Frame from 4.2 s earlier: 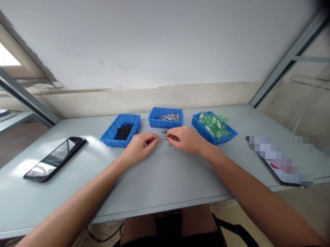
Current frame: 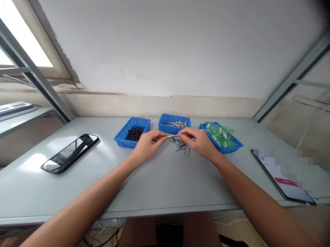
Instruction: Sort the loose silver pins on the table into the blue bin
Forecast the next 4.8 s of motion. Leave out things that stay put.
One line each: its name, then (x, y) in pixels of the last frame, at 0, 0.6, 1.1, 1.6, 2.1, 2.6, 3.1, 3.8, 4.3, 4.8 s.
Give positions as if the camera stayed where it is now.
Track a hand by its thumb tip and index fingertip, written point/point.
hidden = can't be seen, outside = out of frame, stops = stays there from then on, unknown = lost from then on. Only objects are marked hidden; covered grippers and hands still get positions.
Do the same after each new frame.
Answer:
left hand: (167, 137)/(168, 138) (168, 138)/(169, 139) (168, 145)/(169, 146) (167, 142)/(167, 141) (167, 147)/(169, 146) (167, 148)/(169, 146) (165, 148)/(167, 148) (166, 142)/(166, 144) (168, 143)/(169, 144) (167, 146)/(169, 148)
right hand: (179, 136)/(178, 139) (177, 141)/(175, 143) (177, 140)/(175, 140) (178, 142)/(175, 143) (182, 134)/(181, 123) (180, 142)/(178, 144) (177, 143)/(174, 144) (177, 140)/(175, 140) (175, 148)/(174, 150) (177, 142)/(176, 143)

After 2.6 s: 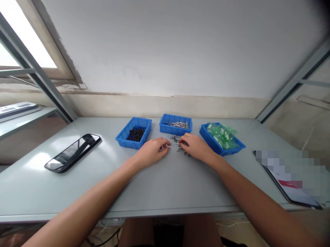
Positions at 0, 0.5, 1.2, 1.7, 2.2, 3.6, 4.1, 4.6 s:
left hand: (168, 149)/(170, 147) (166, 148)/(168, 149) (167, 143)/(167, 145) (169, 144)/(170, 145) (168, 147)/(170, 149) (169, 143)/(169, 144) (169, 150)/(171, 151) (168, 141)/(169, 142)
right hand: (181, 143)/(179, 145) (178, 144)/(175, 145) (178, 141)/(176, 141) (176, 149)/(175, 151) (178, 143)/(177, 144) stops

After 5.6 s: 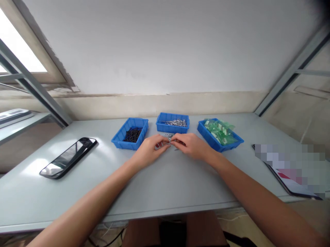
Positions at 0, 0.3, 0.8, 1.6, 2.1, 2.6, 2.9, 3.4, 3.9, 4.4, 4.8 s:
left hand: (169, 146)/(169, 145) (166, 141)/(167, 142) (166, 140)/(168, 140) (165, 142)/(167, 143) (167, 144)/(169, 145) (166, 140)/(167, 140) (166, 138)/(167, 138) (167, 139)/(168, 141) (168, 144)/(168, 146) (166, 142)/(167, 143) (165, 139)/(166, 140)
right hand: (173, 143)/(171, 144) (176, 138)/(173, 139) (173, 145)/(171, 148) (176, 139)/(173, 139) (176, 139)/(173, 139) (178, 137)/(174, 137) (175, 141)/(172, 141) (173, 142)/(171, 142) (173, 143)/(171, 142) (176, 138)/(174, 139) (175, 142)/(174, 145)

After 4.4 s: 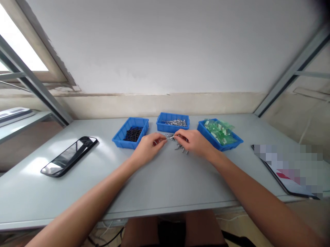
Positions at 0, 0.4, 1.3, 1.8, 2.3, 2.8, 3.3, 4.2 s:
right hand: (177, 138)/(175, 140) (175, 143)/(174, 145) (176, 141)/(175, 144) (176, 141)/(173, 140) (177, 139)/(175, 140) (173, 146)/(171, 148) (174, 143)/(172, 143) (176, 141)/(174, 142)

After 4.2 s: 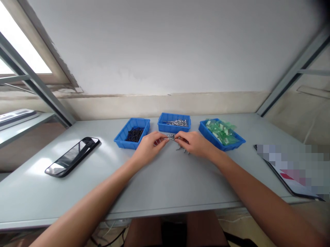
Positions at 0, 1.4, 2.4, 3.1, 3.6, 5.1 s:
silver pin: (172, 139) (171, 141) (172, 137) (169, 135) (168, 135) (175, 129)
right hand: (177, 141)/(175, 142) (173, 145)/(172, 147) (178, 139)/(176, 139) (177, 145)/(173, 143) (174, 153)/(167, 146) (180, 136)/(178, 136)

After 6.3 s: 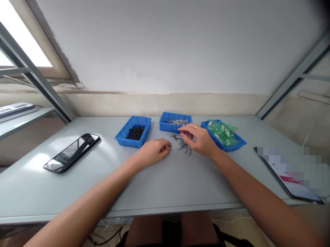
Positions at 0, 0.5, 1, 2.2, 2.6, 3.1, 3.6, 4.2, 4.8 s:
left hand: (169, 149)/(171, 149) (171, 149)/(174, 149) (164, 190)/(184, 170) (171, 143)/(172, 143) (170, 143)/(171, 145) (171, 140)/(171, 142) (170, 143)/(171, 145) (169, 142)/(172, 144) (171, 140)/(172, 140)
right hand: (184, 136)/(179, 133) (181, 139)/(177, 138) (185, 146)/(179, 146) (179, 137)/(175, 139) (179, 137)/(175, 138) (177, 145)/(175, 147) (180, 140)/(177, 140) (181, 139)/(179, 139) (178, 145)/(175, 147)

